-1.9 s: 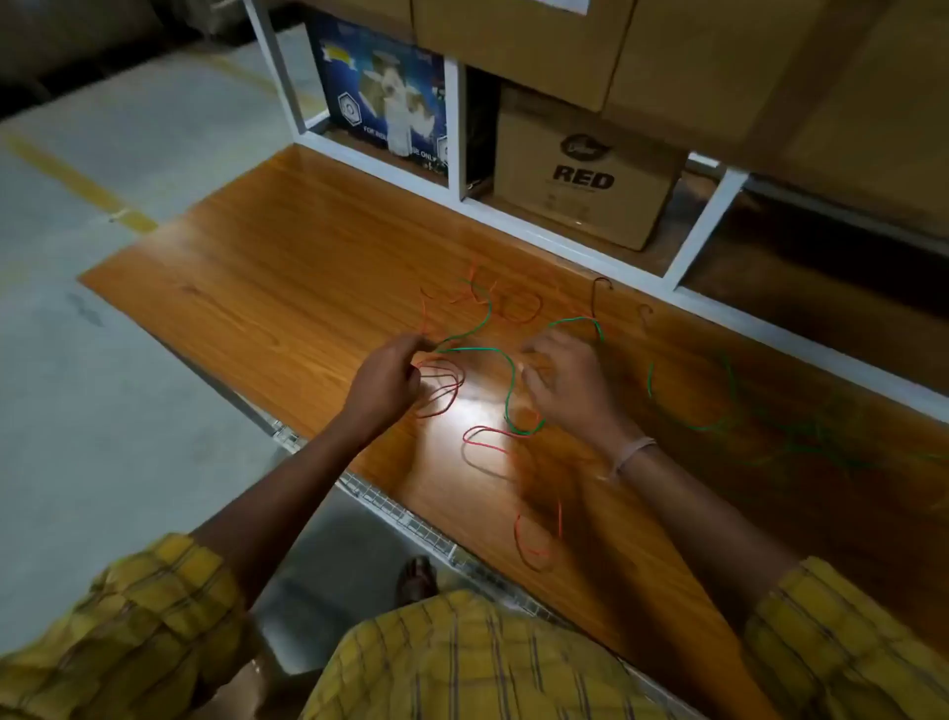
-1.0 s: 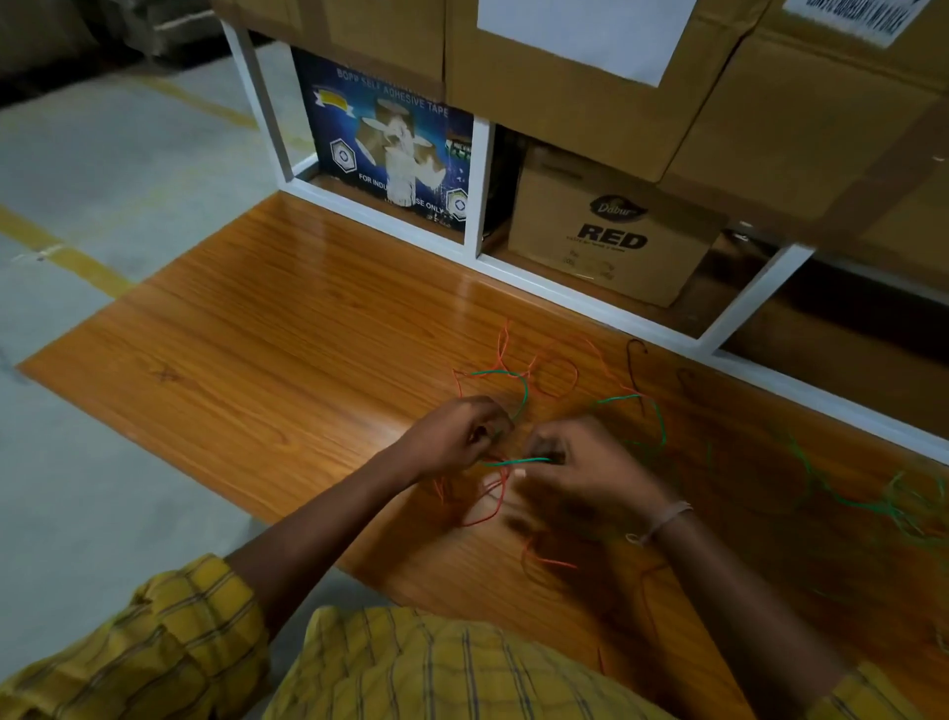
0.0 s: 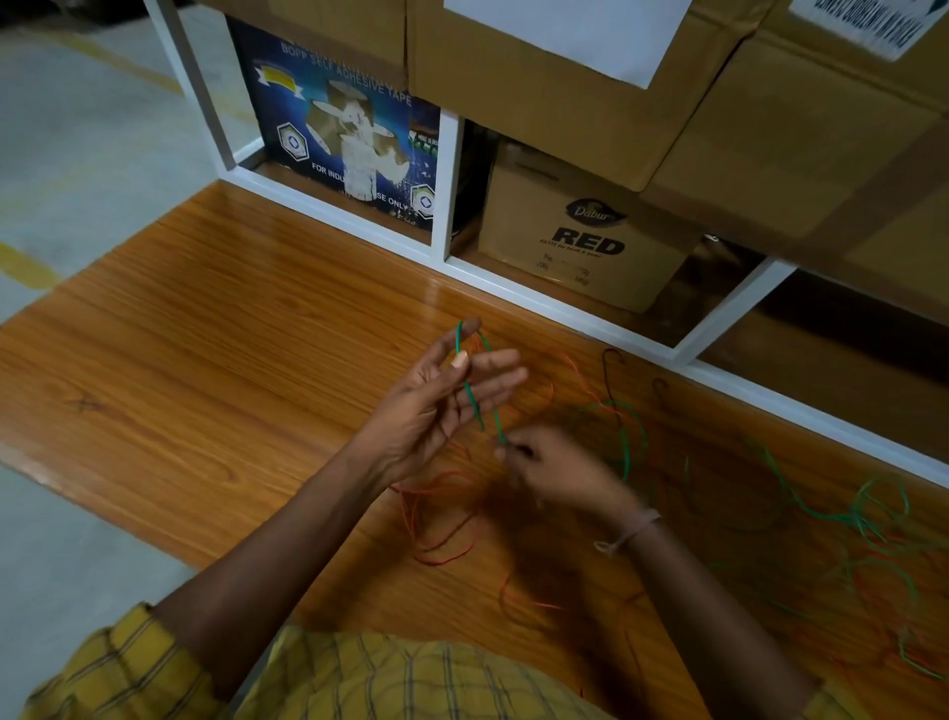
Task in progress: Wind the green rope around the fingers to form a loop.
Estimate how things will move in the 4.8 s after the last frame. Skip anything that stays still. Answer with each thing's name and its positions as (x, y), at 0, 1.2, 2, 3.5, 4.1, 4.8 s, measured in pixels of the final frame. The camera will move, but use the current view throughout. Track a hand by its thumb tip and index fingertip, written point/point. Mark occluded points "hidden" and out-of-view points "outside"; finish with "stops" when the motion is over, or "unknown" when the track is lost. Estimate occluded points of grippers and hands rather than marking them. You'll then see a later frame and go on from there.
green rope: (489, 393) (482, 391) (495, 396) (480, 416) (473, 396) (459, 409)
left hand: (469, 358)/(484, 326) (471, 385)/(519, 371) (492, 399)/(513, 390) (492, 393)/(515, 371) (469, 385)/(513, 368) (465, 382)/(479, 352)
right hand: (499, 451)/(510, 470) (522, 403)/(527, 432) (544, 388)/(537, 405) (525, 435)/(534, 449) (527, 399)/(523, 412) (500, 470)/(520, 485)

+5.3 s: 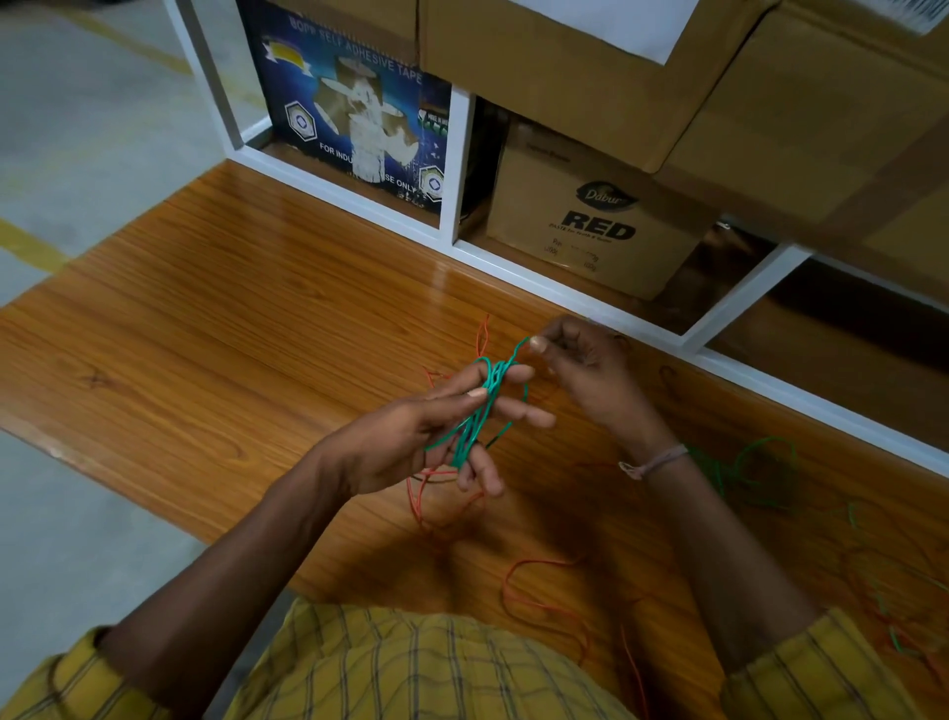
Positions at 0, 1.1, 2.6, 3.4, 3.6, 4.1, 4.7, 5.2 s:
green rope: (485, 404) (506, 398) (581, 387) (596, 447) (578, 408) (590, 365) (603, 404) (591, 416)
left hand: (488, 396)/(529, 377) (508, 379)/(519, 367) (598, 371)/(593, 339) (622, 447)/(682, 455) (632, 409)/(690, 409) (595, 334)/(614, 304) (600, 390)/(612, 377) (619, 406)/(691, 419)
right hand: (535, 343)/(537, 358) (576, 412)/(575, 421) (651, 468)/(641, 470) (663, 382)/(635, 380) (599, 423)/(587, 419) (596, 499)/(575, 486) (725, 472)/(700, 468) (677, 380)/(672, 408)

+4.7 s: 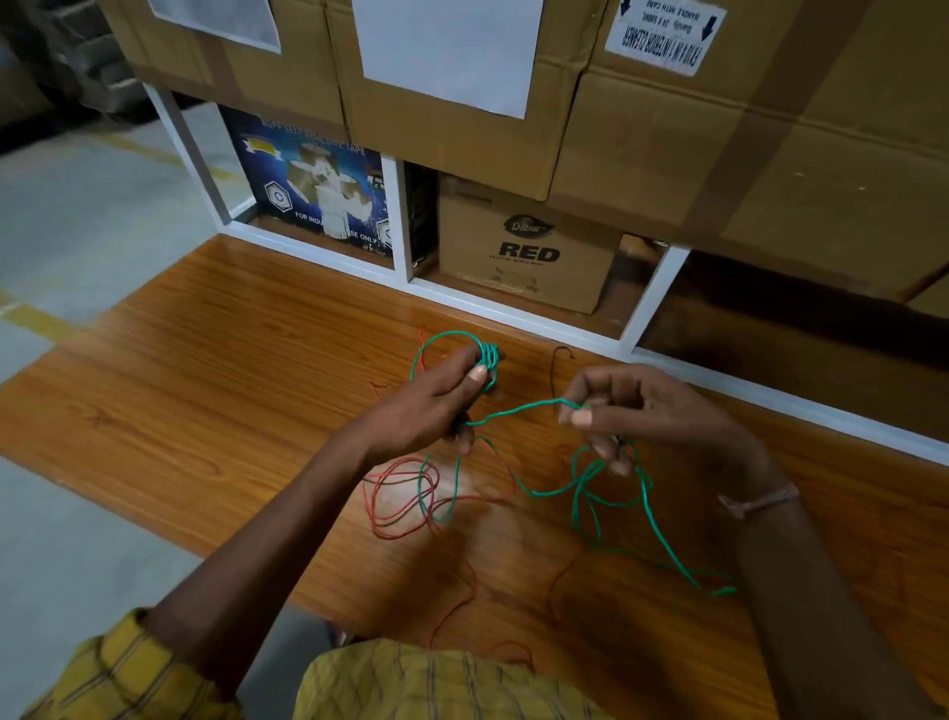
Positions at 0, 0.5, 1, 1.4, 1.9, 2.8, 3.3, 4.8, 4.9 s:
green rope: (486, 379) (481, 392) (489, 330) (483, 328) (489, 415) (501, 419) (478, 383) (474, 374) (481, 390)
left hand: (486, 369)/(505, 361) (477, 369)/(541, 376) (476, 297)/(504, 274) (502, 335)/(510, 310) (502, 395)/(527, 406) (500, 392)/(543, 415) (466, 347)/(529, 354) (499, 385)/(490, 382) (504, 401)/(496, 410)
right hand: (573, 417)/(567, 422) (566, 361)/(566, 386) (511, 460)/(492, 453) (534, 457)/(527, 452) (574, 373)/(575, 382) (553, 388)/(548, 388) (537, 404)/(541, 411) (546, 431)/(538, 425) (558, 419)/(545, 410)

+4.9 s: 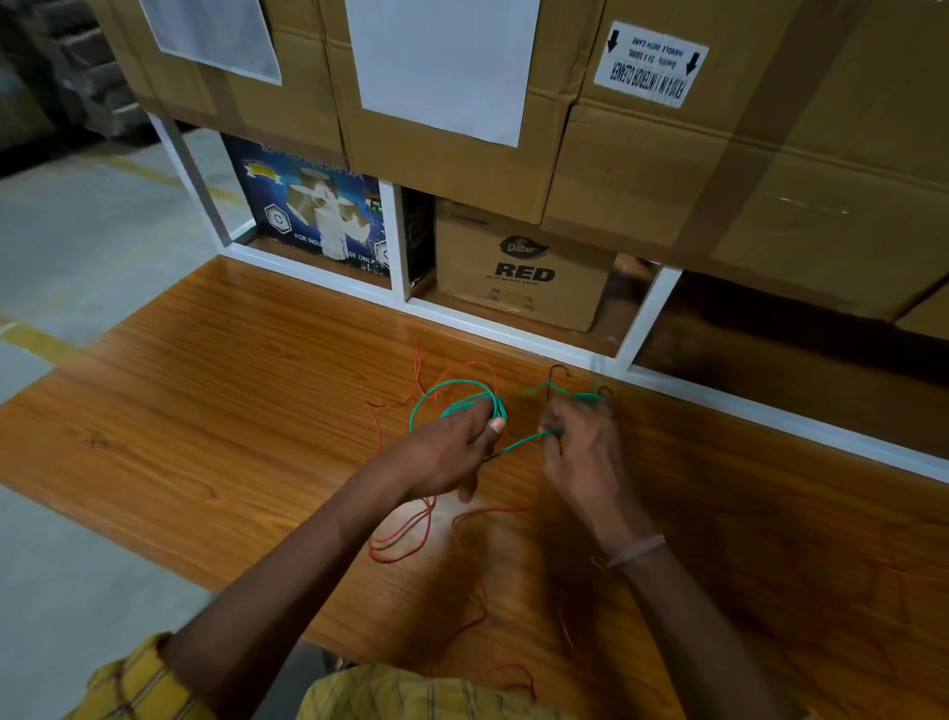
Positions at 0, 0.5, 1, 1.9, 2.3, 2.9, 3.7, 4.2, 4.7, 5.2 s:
green rope: (477, 411) (492, 472) (483, 466) (468, 473) (461, 461) (481, 420) (474, 375) (467, 372) (479, 415) (471, 422)
left hand: (500, 423)/(492, 431) (501, 442)/(524, 468) (483, 440)/(522, 471) (463, 451)/(505, 477) (451, 433)/(498, 459) (471, 393)/(524, 410) (461, 340)/(496, 328) (493, 375)/(487, 368) (476, 391)/(501, 402) (457, 403)/(488, 422)
right hand: (555, 440)/(542, 431) (547, 414)/(554, 387) (563, 415)/(565, 383) (580, 398)/(578, 393) (583, 417)/(583, 404) (532, 416)/(525, 444) (510, 454)/(502, 481) (538, 467)/(545, 472) (588, 388)/(559, 392) (551, 394)/(558, 397)

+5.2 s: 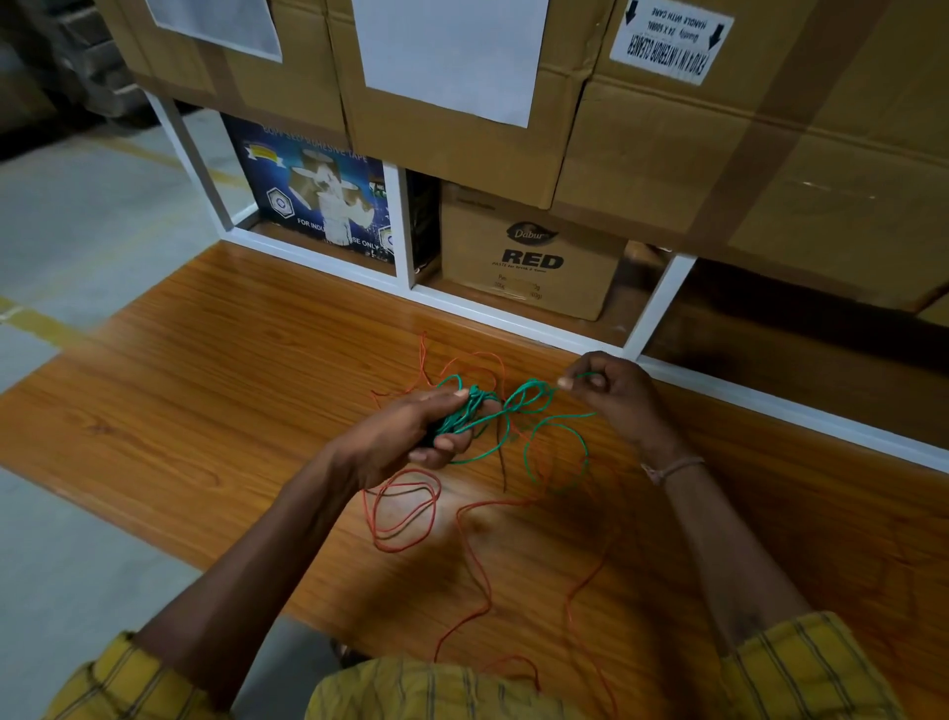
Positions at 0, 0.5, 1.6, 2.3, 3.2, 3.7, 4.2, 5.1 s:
green rope: (477, 413) (458, 425) (479, 400) (465, 369) (483, 390) (463, 345) (483, 403) (442, 347)
left hand: (464, 393)/(495, 413) (447, 414)/(479, 435) (473, 374)/(509, 394) (455, 339)/(509, 343) (483, 366)/(525, 378) (462, 326)/(482, 320) (485, 400)/(502, 408) (455, 331)/(466, 337)
right hand: (559, 385)/(566, 388) (602, 359)/(612, 372) (558, 432)/(553, 428) (518, 398)/(524, 435) (534, 356)/(536, 364) (481, 470)/(508, 488) (583, 306)/(574, 318) (468, 478)/(455, 483)

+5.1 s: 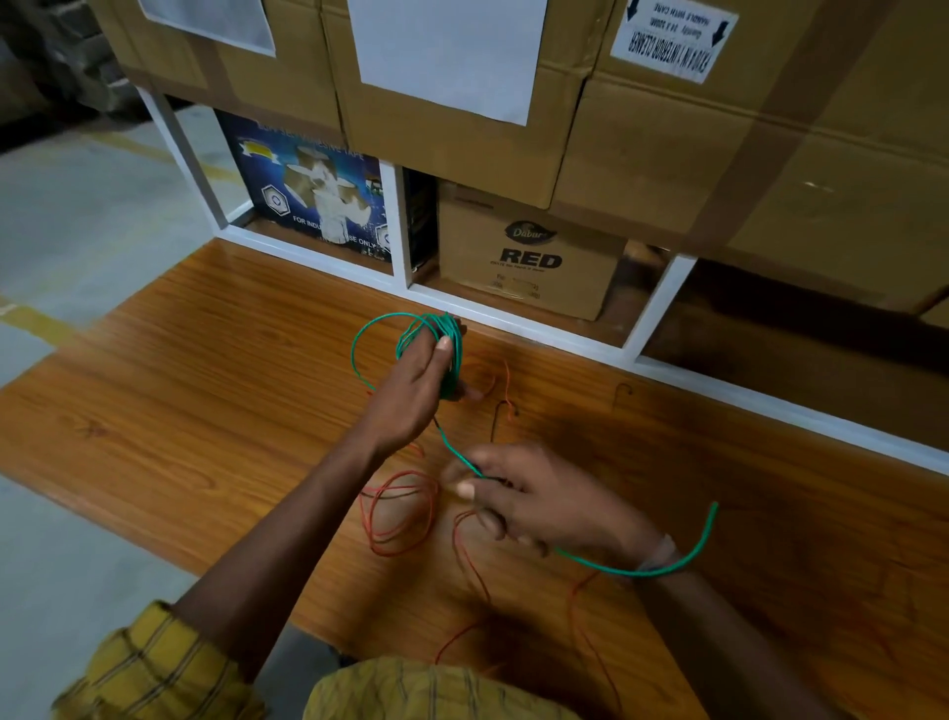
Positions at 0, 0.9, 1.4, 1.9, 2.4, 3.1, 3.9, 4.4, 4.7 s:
green rope: (439, 350) (474, 372) (446, 355) (454, 344) (466, 349) (487, 424) (503, 409) (498, 412) (494, 411)
left hand: (452, 333)/(463, 340) (467, 351)/(511, 351) (458, 341)/(475, 340) (478, 343)/(480, 359) (482, 351)/(496, 369) (469, 381)/(485, 437) (490, 355)/(487, 380) (483, 367)/(475, 383) (474, 366)/(468, 383)
right hand: (465, 484)/(452, 489) (534, 336)/(524, 353) (471, 421)/(477, 427) (486, 380)/(492, 396) (501, 370)/(504, 376) (533, 380)/(494, 370) (520, 385)/(514, 400) (567, 375)/(561, 397) (606, 394)/(616, 418)

